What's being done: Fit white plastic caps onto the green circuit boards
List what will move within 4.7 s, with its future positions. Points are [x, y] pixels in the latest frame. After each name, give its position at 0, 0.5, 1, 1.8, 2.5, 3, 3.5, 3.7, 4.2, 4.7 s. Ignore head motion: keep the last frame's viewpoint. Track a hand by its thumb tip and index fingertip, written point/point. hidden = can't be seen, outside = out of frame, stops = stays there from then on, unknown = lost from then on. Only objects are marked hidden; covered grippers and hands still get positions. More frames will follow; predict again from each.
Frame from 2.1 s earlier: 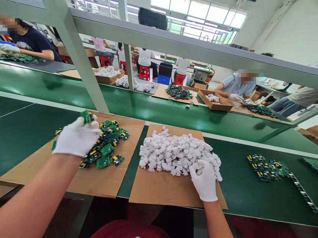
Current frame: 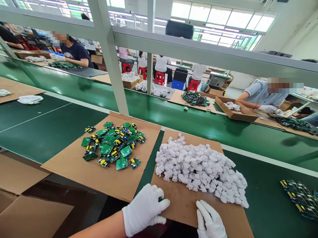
green circuit board: hidden [158, 196] [155, 198] [173, 191] [179, 189] [182, 192] [182, 185] [181, 187] [182, 183] [183, 182]
white plastic cap: hidden hidden hidden [205, 202] [194, 202] [187, 191] [187, 189] [186, 190] hidden hidden
left hand: [165, 225]/[165, 203] [162, 206]/[162, 200] [160, 205]/[167, 191] [172, 175]/[179, 183] [182, 186]/[181, 180] [184, 187]/[183, 187] [185, 187]/[186, 179] [186, 192]/[187, 181] [191, 188]/[188, 187] [188, 185]/[187, 190]

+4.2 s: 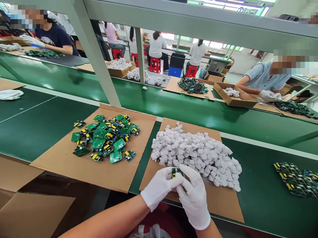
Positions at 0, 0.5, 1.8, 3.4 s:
left hand: [185, 177]/[183, 177] [182, 175]/[182, 180] [176, 171]/[178, 178] [157, 109]/[155, 105]
right hand: [180, 179]/[176, 173] [178, 183]/[175, 173] [173, 178]/[169, 171] unknown

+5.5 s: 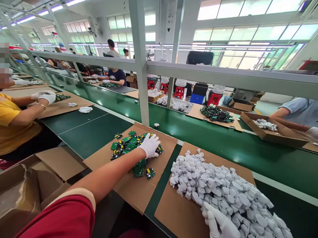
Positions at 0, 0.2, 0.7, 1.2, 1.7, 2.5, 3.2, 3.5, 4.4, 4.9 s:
green circuit board: hidden [160, 149] [169, 165] [183, 202] [185, 205] [185, 204] [194, 211] [198, 215] [202, 219] [201, 213]
left hand: [158, 156]/[160, 145] [160, 155]/[162, 146] [173, 171]/[170, 162] [186, 200]/[183, 199] [190, 209]/[187, 203] [191, 217]/[191, 209] [198, 221]/[198, 208] [202, 223]/[201, 211] [206, 230]/[210, 214] [207, 230]/[204, 221]
right hand: [210, 213]/[205, 205] [209, 213]/[205, 205] [204, 188]/[209, 177] [205, 188]/[207, 182] [218, 201]/[216, 190] outside/[213, 229] outside/[207, 230] outside/[223, 227] [208, 229]/[206, 225] [192, 225]/[194, 211]

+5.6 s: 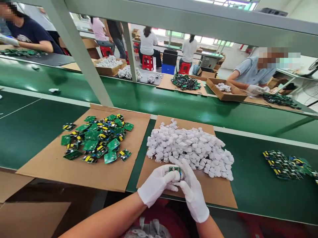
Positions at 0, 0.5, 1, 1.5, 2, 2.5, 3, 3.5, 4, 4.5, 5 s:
green circuit board: [175, 171] [173, 171] [172, 175] [173, 176] [170, 177] [170, 179] [170, 175] [170, 171] [169, 172] [123, 117] [140, 109]
white plastic cap: [176, 175] [174, 176] [172, 179] [172, 180] [172, 176] [173, 176] [173, 177] [171, 176] [170, 176] [122, 120] [139, 106]
left hand: [181, 174]/[183, 175] [179, 174]/[181, 176] [181, 178]/[182, 178] [180, 184]/[183, 173] [174, 175]/[179, 170] [173, 177]/[178, 175] [173, 175]/[178, 171] [174, 172]/[177, 172] [174, 172]/[176, 174] [152, 127]/[151, 125] [149, 111]/[146, 108]
right hand: [180, 178]/[180, 161] [177, 180]/[177, 161] [179, 188]/[178, 164] [176, 175]/[172, 164] [180, 171]/[173, 160] [176, 176]/[172, 162] [175, 174]/[168, 164] [172, 174]/[167, 166] [167, 180]/[166, 169] [180, 150]/[181, 143] [181, 151]/[183, 144]

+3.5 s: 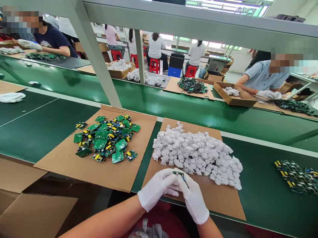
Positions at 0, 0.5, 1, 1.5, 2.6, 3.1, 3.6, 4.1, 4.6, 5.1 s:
green circuit board: [179, 175] [179, 177] [140, 121] [149, 111] [132, 108] stops
white plastic cap: [181, 181] [179, 181] [139, 124] [148, 109] [131, 106] stops
green circuit board: hidden hidden hidden hidden [135, 129] [147, 129] [172, 176] [174, 177] [174, 178] [178, 182]
white plastic cap: hidden hidden hidden hidden hidden hidden hidden hidden [205, 184] [183, 183]
left hand: [180, 176]/[182, 176] [180, 177]/[182, 179] [158, 130]/[157, 127] [155, 113]/[153, 110] [141, 128]/[140, 124] [150, 136]/[150, 127] [171, 171]/[175, 171] [173, 175]/[177, 172] [178, 183]/[178, 176] [179, 190]/[182, 173]
right hand: [177, 178]/[172, 169] [173, 184]/[171, 172] [186, 154]/[186, 147] [186, 155]/[189, 148] [194, 167]/[193, 165] [191, 182]/[188, 178] [197, 194]/[195, 183] [184, 214]/[188, 186] [199, 192]/[197, 179] [185, 189]/[183, 183]

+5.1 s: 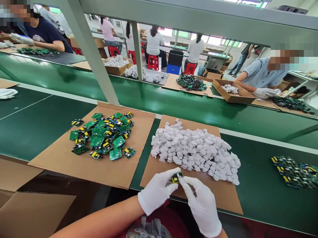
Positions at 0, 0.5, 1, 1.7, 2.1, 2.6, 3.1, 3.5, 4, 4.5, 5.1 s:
green circuit board: [176, 178] [177, 176] [179, 175] [181, 175] [181, 181] [179, 184] [180, 178] [176, 178] [180, 179] [180, 175] [180, 176]
white plastic cap: [182, 179] [182, 178] [182, 178] [182, 179] [185, 181] [183, 184] [179, 183] [177, 183] [179, 182] [180, 180] [180, 180]
left hand: [178, 186]/[181, 169] [182, 183]/[185, 172] [187, 180]/[187, 183] [183, 176]/[186, 182] [183, 179]/[187, 180] [181, 183]/[185, 183] [185, 186]/[189, 185] [184, 183]/[183, 182] [185, 184]/[189, 183] [184, 176]/[185, 181] [184, 191]/[187, 174]
right hand: [184, 185]/[182, 179] [182, 183]/[183, 175] [180, 184]/[179, 177] [179, 181]/[180, 166] [185, 179]/[181, 167] [183, 182]/[179, 166] [183, 178]/[175, 168] [185, 177]/[174, 168] [177, 180]/[174, 170] [180, 182]/[173, 167] [178, 177]/[173, 169]

